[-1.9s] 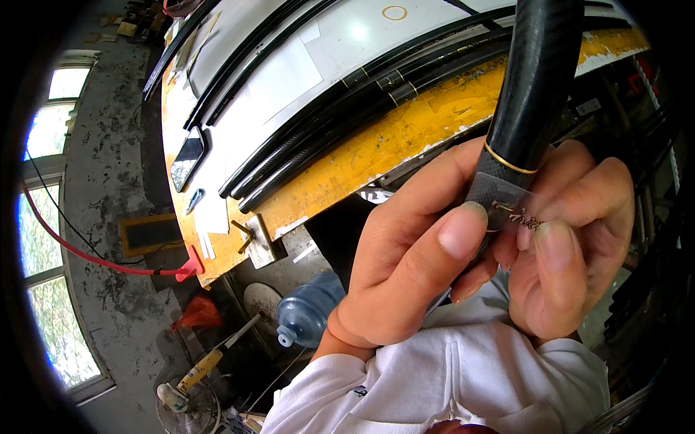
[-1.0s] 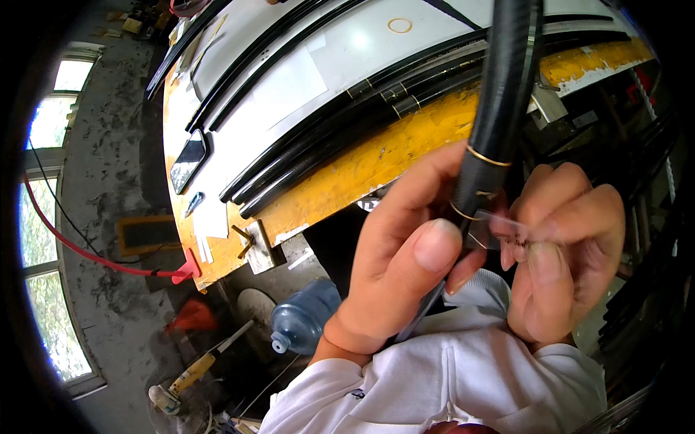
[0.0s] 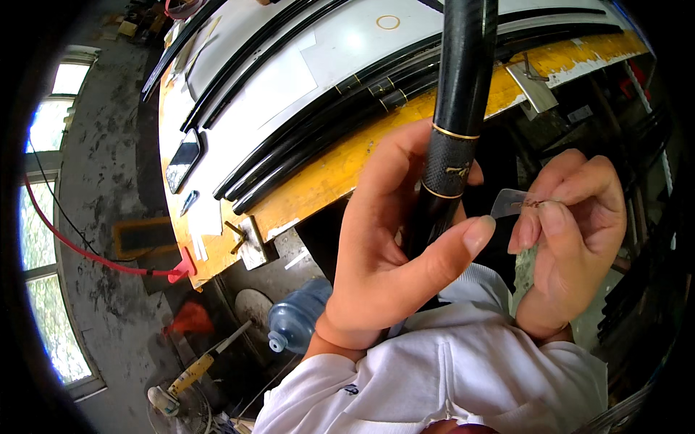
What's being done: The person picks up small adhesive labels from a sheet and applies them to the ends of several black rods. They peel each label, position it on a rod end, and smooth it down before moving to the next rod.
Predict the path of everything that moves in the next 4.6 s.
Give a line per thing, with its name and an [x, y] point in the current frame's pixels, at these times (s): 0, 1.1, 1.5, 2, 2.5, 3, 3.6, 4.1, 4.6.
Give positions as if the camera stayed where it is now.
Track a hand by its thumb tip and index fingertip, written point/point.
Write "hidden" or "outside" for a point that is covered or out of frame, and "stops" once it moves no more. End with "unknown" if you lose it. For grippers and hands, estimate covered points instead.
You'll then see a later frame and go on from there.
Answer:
black rod with gold bands: [454, 139] [467, 152] [470, 153] [465, 157] [467, 164] [467, 165] [479, 172] stops
clear label with gold script: [517, 203] [470, 193] [475, 191] [468, 190] [465, 199] [461, 199] [477, 214] [471, 204] [468, 200]
left hand: [487, 217]/[436, 118] [441, 199]/[464, 126] [446, 197]/[467, 130] [441, 188]/[470, 128] [447, 184]/[469, 132] [439, 182]/[460, 136] [442, 185]/[458, 138] [446, 184]/[457, 141] [442, 178]/[455, 142]
right hand: [547, 203]/[562, 194] [506, 205]/[530, 187] [508, 202]/[531, 185] [507, 196]/[522, 187] [504, 198]/[517, 192] [506, 198]/[518, 195] [523, 222]/[537, 208] [517, 209]/[525, 202] [507, 202]/[518, 196]

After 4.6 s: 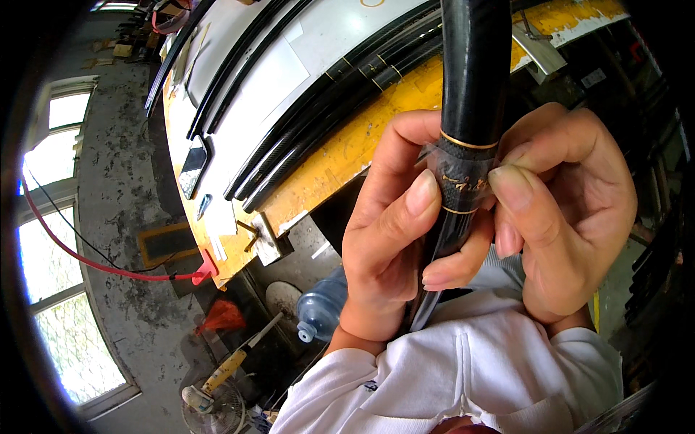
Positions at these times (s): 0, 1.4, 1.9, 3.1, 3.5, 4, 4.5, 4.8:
black rod with gold bands: [469, 143] [501, 134] [503, 135] [525, 132] [535, 150] [547, 152] hidden hidden
clear label with gold script: [462, 179] hidden [497, 165] hidden hidden hidden hidden hidden
left hand: [426, 156]/[445, 112] [493, 228]/[469, 163] [493, 226]/[485, 158] [518, 213]/[500, 162] [512, 230]/[490, 192] [513, 215]/[524, 205] [502, 260]/[512, 210] [475, 244]/[485, 215]
right hand: [507, 179]/[522, 170] [457, 163]/[460, 80] [481, 71]/[477, 7] [561, 11]/[524, 1] [597, 35]/[553, 25] [542, 98]/[545, 93] unknown

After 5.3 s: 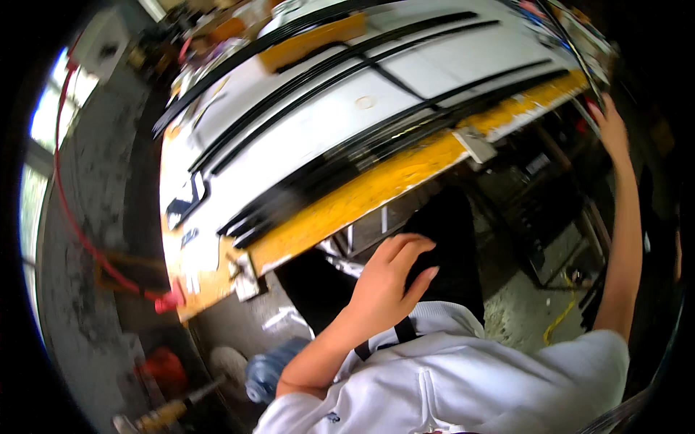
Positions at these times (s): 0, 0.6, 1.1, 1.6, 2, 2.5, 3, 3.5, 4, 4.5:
black rod with gold lettering: hidden [410, 89] [385, 183] [382, 188] [390, 187] [380, 191] [354, 196] stops
white sheet of script labels: [282, 147] [282, 147] [282, 147] [282, 147] [282, 147] [282, 147] [282, 147] [282, 147] [289, 142] [267, 140]
left hand: [433, 272]/[434, 247] [420, 200]/[398, 158] [356, 206]/[342, 187] [354, 208]/[339, 193] [359, 208]/[348, 195] [370, 210]/[348, 192] [233, 263]/[221, 246] [219, 263]/[209, 253] [218, 267]/[209, 256] [234, 249]/[239, 230]
right hand: [593, 109]/[597, 91] [592, 138]/[589, 126] [567, 107]/[562, 95] [546, 104]/[540, 93] [550, 97]/[545, 82] [504, 106]/[493, 89] [395, 137]/[371, 133] [314, 151]/[297, 133] [312, 154]/[299, 147] [305, 129]/[295, 124]

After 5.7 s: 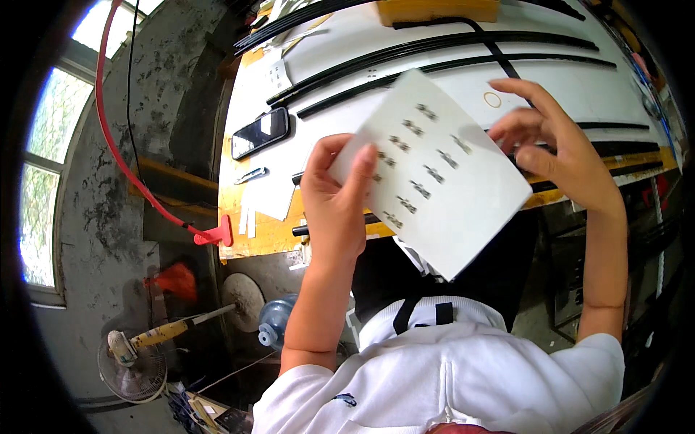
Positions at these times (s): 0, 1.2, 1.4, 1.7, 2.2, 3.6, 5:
white sheet of script labels: [432, 174] [325, 147] [349, 121] [356, 126] [373, 117] [367, 126] [367, 126]
white sheet of small character labels: hidden [391, 83] [390, 80] [392, 82] [396, 80] [412, 124] [415, 120]
left hand: [375, 149]/[363, 147] [293, 163]/[297, 146] [309, 128]/[318, 118] [326, 124]/[334, 126] [360, 129]/[343, 115] [378, 148]/[387, 136] [382, 150]/[391, 137]
right hand: [510, 148]/[494, 99] [427, 87]/[424, 83] [428, 86]/[420, 80] [429, 86]/[418, 78] [429, 86]/[417, 81] [404, 120]/[396, 107] [395, 109]/[399, 105]

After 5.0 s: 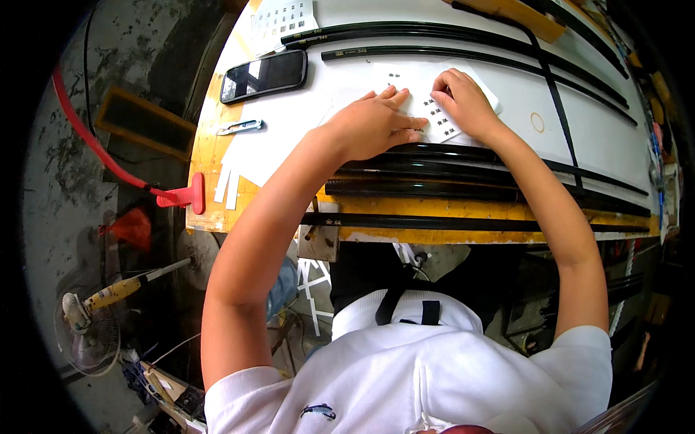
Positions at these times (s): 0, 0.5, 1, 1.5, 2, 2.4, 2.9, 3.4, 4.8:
black rod with gold lettering: [494, 225] [494, 225] [494, 225] [494, 225] [428, 214] [381, 221] stops
clear label with two gold characters: hidden [451, 127] [395, 264] [353, 265] [367, 231] [352, 244] [351, 227] stops
left hand: [414, 135]/[424, 123] [400, 116]/[411, 94] [379, 270]/[374, 258] [330, 267]/[322, 266] [310, 220]/[302, 209] [324, 237]/[317, 218] [327, 225]/[315, 227] [335, 227]/[325, 229] [329, 227]/[318, 228]
right hand: [434, 92]/[439, 89] [460, 127]/[466, 120] [415, 267]/[422, 261] [379, 263]/[383, 255] [390, 235]/[390, 227] [377, 245]/[375, 239] [373, 232]/[369, 222] [369, 228]/[364, 211] [372, 230]/[369, 209]

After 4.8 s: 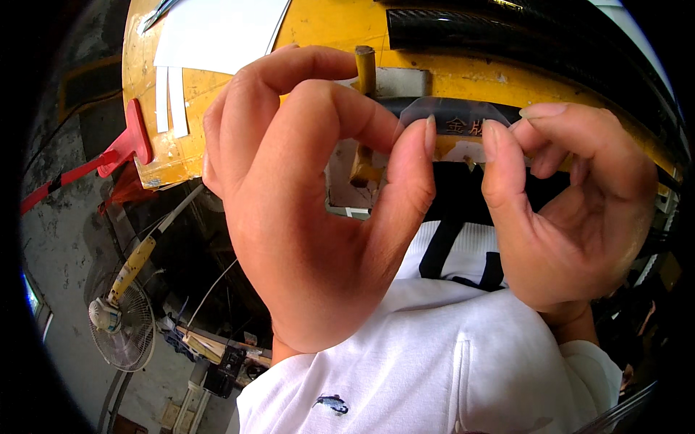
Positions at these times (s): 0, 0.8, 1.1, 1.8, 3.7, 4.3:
black rod with gold lettering: [516, 116] [516, 116] [516, 116] [654, 248] hidden hidden
clear label with two gold characters: [458, 122] [464, 120] [459, 116] [511, 220] hidden hidden
left hand: [403, 131]/[377, 138] [425, 127]/[398, 134] [391, 123]/[370, 134] [374, 272]/[411, 157] [603, 319]/[618, 292] [611, 287]/[645, 250]
right hand: [498, 141]/[538, 104] [500, 188]/[467, 133] [507, 190]/[492, 119] [621, 203]/[641, 188] unknown

